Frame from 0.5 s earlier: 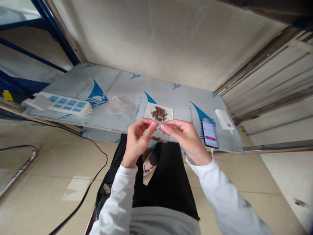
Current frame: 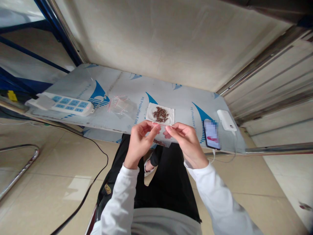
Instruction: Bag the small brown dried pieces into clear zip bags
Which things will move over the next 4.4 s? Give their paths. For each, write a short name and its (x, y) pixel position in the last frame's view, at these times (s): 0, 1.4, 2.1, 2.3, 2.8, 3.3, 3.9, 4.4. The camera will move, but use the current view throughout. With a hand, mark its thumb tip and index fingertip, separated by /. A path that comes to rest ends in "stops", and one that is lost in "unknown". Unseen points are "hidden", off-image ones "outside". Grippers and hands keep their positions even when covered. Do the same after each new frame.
small clear zip bag: (163, 134) (161, 137) (161, 137) (164, 138) (185, 129) (187, 118) stops
small clear zip bag: hidden hidden hidden hidden hidden hidden (116, 107) (155, 132)
left hand: (160, 127)/(159, 128) (163, 131)/(163, 131) (166, 132)/(166, 132) (165, 131)/(169, 135) (149, 122)/(154, 127) (127, 119)/(129, 130) (111, 118)/(119, 127) (155, 126)/(154, 128)
right hand: (167, 128)/(166, 131) (168, 131)/(166, 130) (168, 132)/(168, 133) (171, 134)/(170, 133) (189, 119)/(190, 117) (146, 110)/(145, 106) (123, 105)/(120, 105) (158, 137)/(155, 127)

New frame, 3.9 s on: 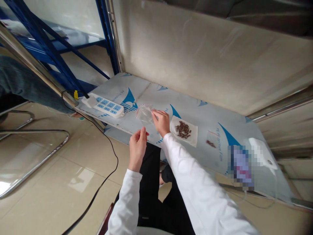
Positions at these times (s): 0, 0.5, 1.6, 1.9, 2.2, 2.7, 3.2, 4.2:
small clear zip bag: (147, 116) (186, 151) (191, 161) (179, 152) (177, 148) (176, 147) (179, 149) (181, 150)
left hand: (146, 127)/(149, 136) (187, 144)/(184, 145) (194, 169)/(196, 153) (190, 157)/(182, 154) (186, 155)/(177, 146) (184, 152)/(179, 145) (186, 151)/(182, 146) (190, 152)/(185, 147)
right hand: (153, 116)/(150, 114) (189, 156)/(186, 146) (189, 165)/(190, 165) (193, 141)/(191, 139) (187, 138)/(184, 135) (189, 137)/(186, 135) (191, 149)/(187, 144) (198, 141)/(194, 136)

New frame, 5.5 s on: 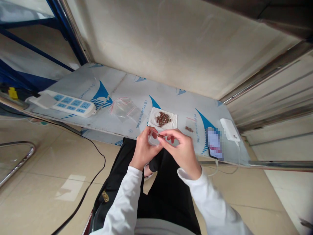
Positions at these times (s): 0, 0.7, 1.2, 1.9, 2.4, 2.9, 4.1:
small clear zip bag: (154, 140) (159, 140) (154, 135) (157, 131) (162, 138) (163, 139) (166, 147)
left hand: (162, 141)/(157, 135) (157, 133)/(158, 133) (148, 128)/(147, 129) (154, 130)/(153, 130) (157, 134)/(157, 132) (161, 136)/(161, 135) (169, 143)/(170, 144)
right hand: (162, 137)/(161, 133) (169, 134)/(165, 131) (164, 123)/(162, 124) (163, 130)/(162, 127) (170, 138)/(169, 135) (166, 138)/(164, 136) (172, 144)/(171, 145)

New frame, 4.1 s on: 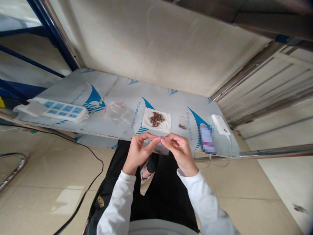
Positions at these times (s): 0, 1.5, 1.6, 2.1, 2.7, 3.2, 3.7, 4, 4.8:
small clear zip bag: (159, 146) (183, 124) stops
small clear zip bag: hidden (121, 114) (121, 114) (144, 135) (158, 139) (155, 139) (155, 135) (157, 141) (144, 139)
left hand: (160, 139)/(161, 141) (111, 125)/(113, 125) (108, 125)/(111, 126) (142, 129)/(142, 132) (160, 140)/(158, 136) (157, 139)/(157, 136) (156, 137)/(154, 141) (159, 146)/(159, 136) (149, 140)/(147, 137)
right hand: (162, 140)/(162, 142) (126, 117)/(128, 118) (127, 117)/(127, 119) (149, 138)/(142, 131) (161, 139)/(157, 136) (156, 138)/(152, 137) (161, 135)/(156, 134) (161, 140)/(157, 138) (158, 125)/(155, 125)

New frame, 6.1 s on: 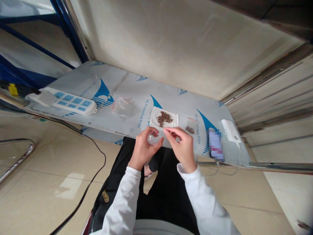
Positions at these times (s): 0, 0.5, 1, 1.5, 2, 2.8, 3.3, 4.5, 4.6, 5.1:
small clear zip bag: (154, 138) (146, 135) (150, 137) (153, 140) (150, 138) (153, 139) (168, 141) (174, 158) stops
left hand: (160, 139)/(157, 134) (155, 135)/(151, 131) (157, 137)/(153, 132) (159, 141)/(158, 136) (156, 139)/(154, 134) (159, 142)/(159, 136) (169, 143)/(168, 134) (180, 150)/(175, 148) (179, 151)/(175, 149) (173, 147)/(170, 146)
right hand: (166, 132)/(163, 129) (161, 126)/(159, 125) (163, 127)/(161, 128) (156, 139)/(153, 137) (162, 129)/(159, 127) (160, 141)/(159, 141) (173, 142)/(171, 144) (180, 152)/(175, 148) (181, 152)/(174, 148) (186, 152)/(179, 148)

